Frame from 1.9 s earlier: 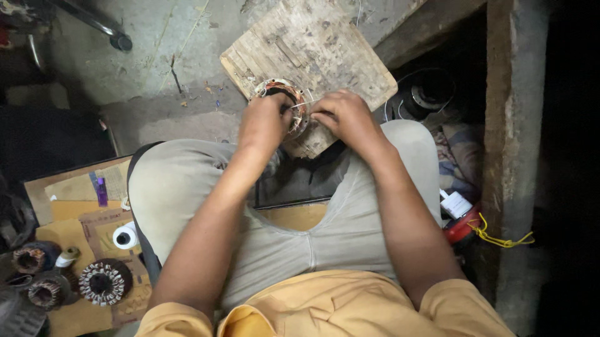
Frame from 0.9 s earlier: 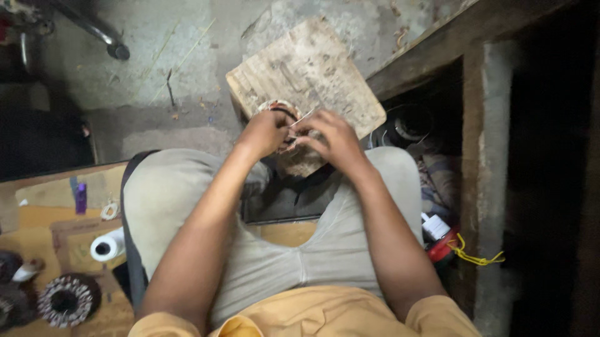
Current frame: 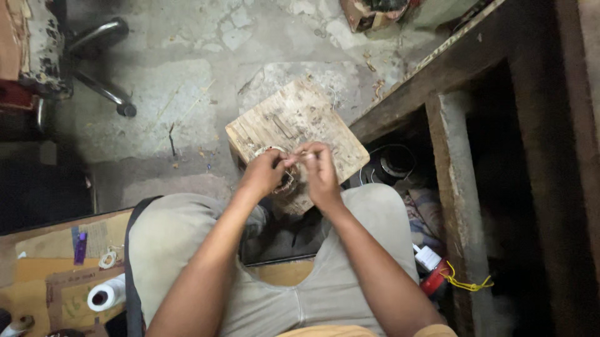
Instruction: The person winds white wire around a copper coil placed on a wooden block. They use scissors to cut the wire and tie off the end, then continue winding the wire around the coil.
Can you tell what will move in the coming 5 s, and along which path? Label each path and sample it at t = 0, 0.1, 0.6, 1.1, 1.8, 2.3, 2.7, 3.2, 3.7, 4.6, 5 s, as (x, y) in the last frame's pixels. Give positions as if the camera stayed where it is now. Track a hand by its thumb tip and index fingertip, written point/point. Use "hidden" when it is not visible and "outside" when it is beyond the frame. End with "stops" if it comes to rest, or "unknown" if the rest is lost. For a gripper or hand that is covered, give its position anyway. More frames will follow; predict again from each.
white binding thread: (294, 157) (300, 166) hidden hidden (289, 176) (303, 165) (307, 163) (299, 169) stops
left hand: (285, 163)/(284, 161) (290, 164)/(290, 159) (299, 169)/(297, 160) (292, 160)/(291, 155) (292, 166)/(295, 161) (291, 175)/(289, 166) (299, 174)/(292, 164) (300, 177)/(290, 159) (299, 175)/(286, 160) (301, 177)/(293, 176) (290, 181)/(288, 179)
right hand: (308, 152)/(304, 150) (320, 150)/(317, 148) (311, 157)/(307, 157) (315, 144)/(311, 144) (269, 203)/(263, 202) (342, 150)/(337, 151) (347, 137)/(340, 140) (304, 169)/(314, 166) (307, 162)/(316, 170) (297, 145)/(299, 160) (301, 157)/(304, 174)

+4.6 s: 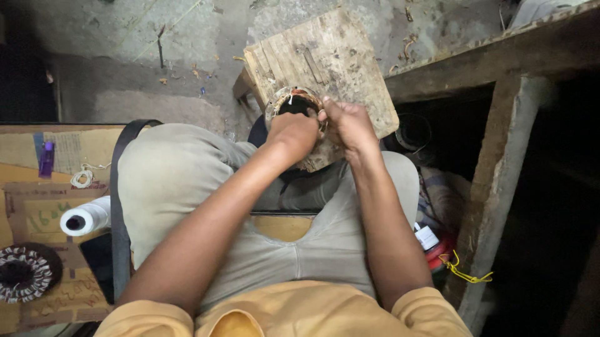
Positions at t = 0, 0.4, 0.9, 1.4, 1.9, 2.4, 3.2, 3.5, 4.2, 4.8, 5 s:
white binding thread: (322, 120) (322, 124) (325, 127) (332, 117) (330, 114) (366, 122) hidden hidden hidden hidden hidden
copper coil stator ring: (294, 114) (292, 119) (297, 124) (311, 123) (314, 126) (342, 144) hidden hidden (286, 141) (360, 156) (379, 167)
left hand: (318, 136)/(307, 132) (305, 137)/(302, 135) (318, 129)/(315, 126) (314, 126)/(311, 122) (319, 123)/(314, 118) (356, 124)/(357, 121) (500, 223)/(493, 219) (357, 118)/(349, 115) (270, 97)/(263, 95) (350, 112)/(345, 108) (368, 122)/(363, 121)
right hand: (327, 98)/(324, 117) (328, 114)/(327, 133) (331, 114)/(334, 124) (395, 89)/(373, 90) (373, 103)/(376, 84) (433, 113)/(438, 102) (541, 270)/(548, 266) (384, 220)/(384, 222) outside outside outside

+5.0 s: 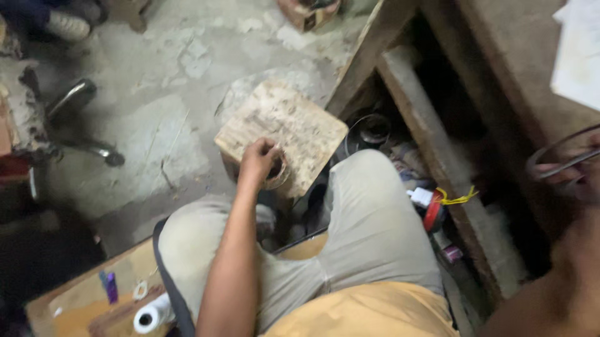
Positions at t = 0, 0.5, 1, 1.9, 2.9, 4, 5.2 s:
metal scissors: (574, 157) (297, 184) (289, 191) (284, 194) (281, 195) (284, 196) (291, 182)
white binding thread: hidden (269, 144) (265, 152) hidden hidden hidden (255, 153)
copper coil stator ring: (269, 168) (252, 161) stops
left hand: (278, 146)/(276, 148) (265, 139)/(266, 140) (262, 148)/(262, 148) (272, 155)/(272, 156) (269, 157)/(270, 158) (272, 160)/(273, 160) (248, 144)/(251, 145)
right hand: (561, 169)/(565, 162) (331, 192)/(308, 218) (319, 196)/(304, 226) (310, 198)/(302, 226) (302, 205)/(297, 229) (306, 201)/(299, 225) (320, 186)/(307, 215)

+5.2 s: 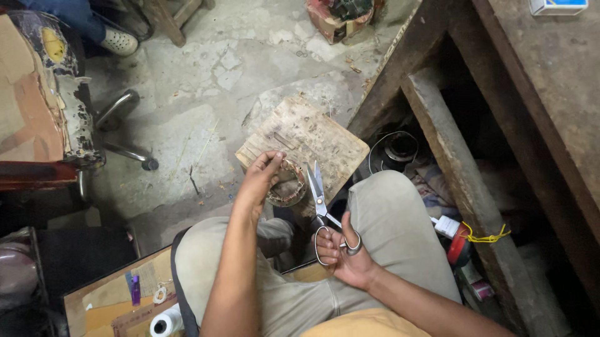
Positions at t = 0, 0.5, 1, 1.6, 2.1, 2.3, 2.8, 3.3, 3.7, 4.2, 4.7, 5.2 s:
metal scissors: (320, 203) (530, 260) (565, 273) (324, 179) (309, 188) (309, 185) (305, 191) (306, 190) (308, 189) stops
white binding thread: (286, 166) (288, 166) (289, 165) (294, 168) (294, 168) (286, 162) (278, 154) (276, 152) (277, 153) (279, 153) stops
left hand: (280, 156)/(284, 156) (281, 157)/(281, 155) (283, 158)/(284, 157) (289, 162)/(290, 158) (290, 157)/(288, 155) (278, 152)/(276, 149) (273, 150)/(273, 144) stops
right hand: (349, 211)/(331, 239) (474, 317)/(431, 246) outside/(502, 259) (342, 196)/(323, 214) (331, 205)/(314, 225) (338, 200)/(320, 222) (344, 191)/(327, 228) (347, 187)/(331, 226) (349, 184)/(332, 221) (352, 182)/(334, 222) stops

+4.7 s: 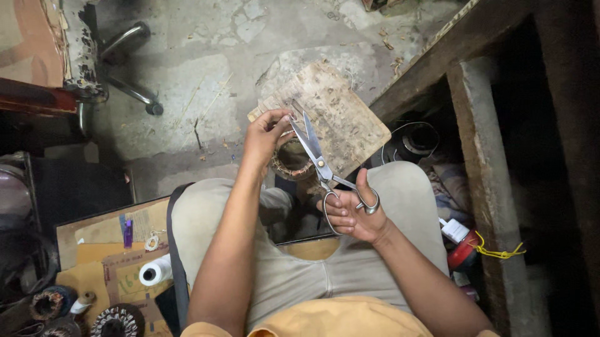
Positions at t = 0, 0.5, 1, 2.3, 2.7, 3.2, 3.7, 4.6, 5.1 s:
metal scissors: (322, 167) (324, 167) (325, 166) (320, 166) (319, 164) (319, 164) (353, 147) (331, 120) (326, 123)
white binding thread: (296, 121) (296, 121) (298, 122) (306, 121) (307, 124) (307, 125) (304, 123) (311, 124) (314, 138)
left hand: (286, 119)/(290, 115) (287, 118)/(291, 114) (290, 119)/(294, 116) (302, 121)/(303, 124) (302, 124)/(304, 125) (303, 124)/(305, 128) (293, 119)/(297, 121) (301, 120)/(305, 124) (304, 123)/(309, 128)
right hand: (368, 168)/(343, 206) (371, 168)/(343, 206) (372, 168)/(345, 205) (357, 176)/(329, 205) (346, 180)/(332, 201) (350, 179)/(330, 203) (359, 159)/(346, 178) (338, 134)/(341, 131) (320, 150)/(323, 156)

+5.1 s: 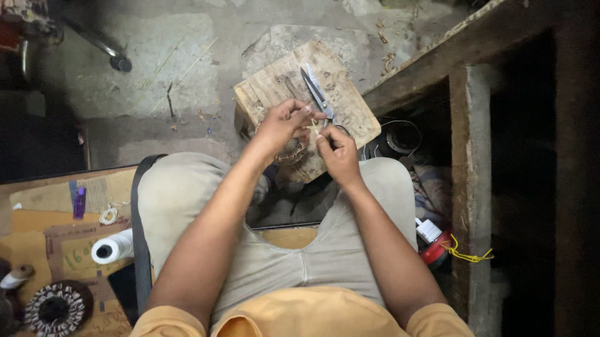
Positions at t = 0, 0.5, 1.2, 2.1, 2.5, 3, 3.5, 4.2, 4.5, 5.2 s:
white binding thread: (314, 124) (309, 123) (323, 121) (321, 122) (324, 125) (323, 133) (326, 139) (326, 134) (323, 133) (320, 136)
left hand: (307, 107)/(310, 113) (302, 101)/(306, 108) (311, 108)/(310, 107) (316, 119)/(319, 113) (320, 127)/(318, 120) (321, 135)/(321, 128) (321, 140)/(322, 134) (321, 138)/(329, 122) (321, 138)/(325, 119) (318, 137)/(315, 124)
right hand: (317, 138)/(320, 144) (312, 142)/(317, 146) (338, 126)/(334, 126) (322, 129)/(327, 125) (328, 131)/(330, 126) (325, 138)/(326, 133) (326, 139)/(328, 138) stops

